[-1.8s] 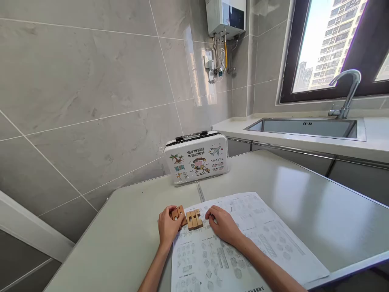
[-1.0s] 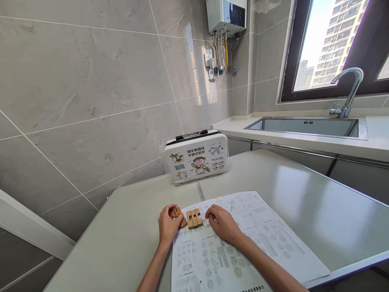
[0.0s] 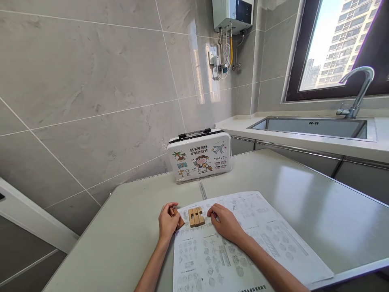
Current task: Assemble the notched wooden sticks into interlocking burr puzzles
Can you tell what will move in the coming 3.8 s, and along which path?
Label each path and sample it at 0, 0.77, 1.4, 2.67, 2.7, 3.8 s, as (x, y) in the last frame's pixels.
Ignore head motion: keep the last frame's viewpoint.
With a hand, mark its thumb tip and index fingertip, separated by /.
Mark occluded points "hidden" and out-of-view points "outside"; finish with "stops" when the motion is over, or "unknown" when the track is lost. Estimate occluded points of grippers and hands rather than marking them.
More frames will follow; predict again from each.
notched wooden stick marked 3: (179, 218) (181, 221) (185, 218) (183, 216) (183, 216) (188, 213)
left hand: (177, 214)/(178, 205) (177, 213)/(181, 208) (181, 213)/(185, 211) (184, 223)/(180, 208) (184, 223)/(180, 208) (190, 222)/(181, 199)
right hand: (215, 215)/(209, 219) (215, 214)/(210, 219) (215, 215)/(210, 219) (215, 216)/(210, 219) (215, 216)/(210, 219) (205, 209)/(201, 213)

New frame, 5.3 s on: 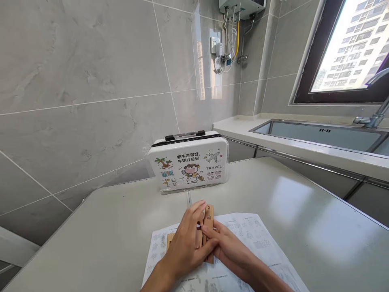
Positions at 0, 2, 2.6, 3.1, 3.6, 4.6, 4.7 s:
notched wooden stick marked 3: (208, 231) (199, 238) hidden hidden (200, 234) (196, 223) (193, 222)
flat notched wooden stick: (199, 235) (202, 224) (204, 222) (200, 224) (200, 221) (196, 230) (193, 228)
left hand: (215, 240)/(206, 205) (202, 238)/(210, 241) unknown
right hand: (203, 224)/(196, 222) (211, 235)/(201, 221) (212, 233)/(205, 220) (211, 239)/(200, 220) (214, 238)/(199, 218) (213, 242)/(202, 223) (214, 234)/(207, 223)

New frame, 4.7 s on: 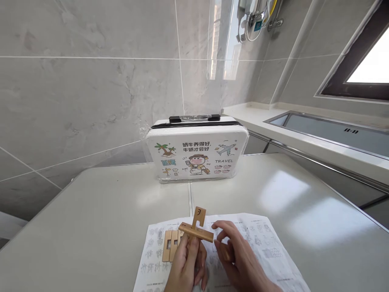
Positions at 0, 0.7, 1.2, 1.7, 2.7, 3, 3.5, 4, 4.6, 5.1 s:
notched wooden stick marked 3: (197, 224) (206, 230) (202, 226) (199, 223) (207, 245) (210, 242) (241, 209) (246, 209) stops
flat notched wooden stick: (196, 232) (207, 241) (203, 234) (195, 233) (217, 256) (216, 252) (235, 207) (242, 208) stops
notched wooden stick marked 1: (226, 253) (228, 221) (223, 225) (214, 235) (208, 262) (209, 259) (238, 210) (245, 212) stops
left hand: (200, 238)/(205, 244) (211, 248)/(219, 263) (208, 245)/(216, 251) (208, 244)/(215, 250) (223, 271)/(229, 280) (223, 269)/(231, 280) (225, 270)/(229, 280) (225, 273)/(227, 281) (227, 285)/outside (191, 265)/(195, 233)
right hand: (221, 241)/(213, 228) (234, 212)/(231, 224) (228, 221)/(226, 237) (222, 227)/(218, 242) (216, 238)/(220, 258) (218, 235)/(220, 255) (248, 203)/(257, 221) (253, 204)/(266, 219) (253, 205)/(259, 216) (253, 203)/(255, 209)

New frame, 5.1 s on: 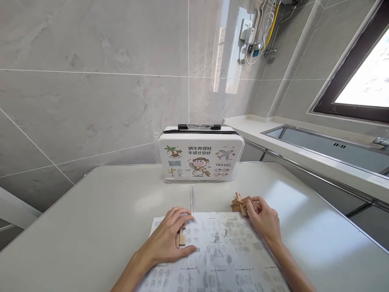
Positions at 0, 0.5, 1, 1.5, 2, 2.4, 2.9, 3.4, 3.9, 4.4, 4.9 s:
flat notched wooden stick: (236, 205) (244, 202) stops
pale notched wooden stick: (171, 235) (171, 235) (171, 234) (187, 251) (188, 247) (191, 231) (192, 226) (193, 227) (192, 226) (193, 226) (196, 232)
pale notched wooden stick: (177, 240) (177, 240) (176, 232) (194, 249) stops
pale notched wooden stick: (182, 236) (182, 236) (182, 233) (200, 249) (203, 251) (204, 251) (209, 235) (212, 229) (213, 224) (205, 222) (200, 232)
left hand: (192, 249)/(196, 223) (189, 250)/(191, 219) (185, 250)/(181, 225) (205, 273)/(198, 240) (196, 275)/(192, 236) (200, 256)/(196, 219) (200, 240)/(196, 214) (200, 240)/(196, 214) (200, 239)/(196, 214) (200, 239)/(196, 214) (201, 252)/(199, 219)
right hand: (248, 201)/(250, 207) (258, 199)/(258, 201) (224, 222)/(223, 225) (217, 229)/(214, 232) (212, 248)/(208, 243) (207, 276)/(200, 260) (211, 243)/(207, 241) (212, 236)/(208, 234) (212, 232)/(209, 230) (214, 230)/(207, 225) (209, 237)/(207, 232)

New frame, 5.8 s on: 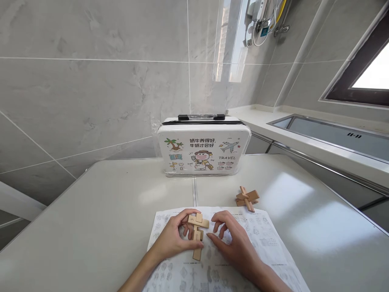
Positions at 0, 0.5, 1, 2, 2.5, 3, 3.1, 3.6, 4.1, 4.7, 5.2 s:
pale notched wooden stick: (198, 226) (193, 217) (191, 215) (189, 213) (192, 216) (195, 220) (197, 222) (199, 232) (200, 233) (201, 234) (200, 231)
pale notched wooden stick: (198, 247) (198, 247) (209, 229) (213, 222) (215, 225) (209, 227) (208, 226) (207, 230) (207, 231) (206, 233) (204, 232)
pale notched wooden stick: (199, 221) (193, 212) (192, 211) (190, 209) (193, 212) (195, 215) (197, 217) (198, 225) stops
left hand: (205, 249)/(200, 216) (199, 231)/(193, 206) (198, 228)/(192, 205) (195, 224)/(191, 203) (198, 229)/(193, 206) (203, 235)/(196, 208) (205, 239)/(198, 210) (211, 252)/(204, 219) (210, 258)/(205, 219) (211, 258)/(207, 222) (208, 252)/(205, 217)
right hand: (212, 233)/(212, 226) (207, 267)/(193, 242) (211, 244)/(205, 217) (216, 221)/(209, 222) (214, 224)/(215, 225) (213, 229)/(209, 221) (213, 229)/(210, 224) (212, 235)/(207, 230) (212, 236)/(207, 231) (212, 240)/(204, 233) (211, 231)/(209, 233)

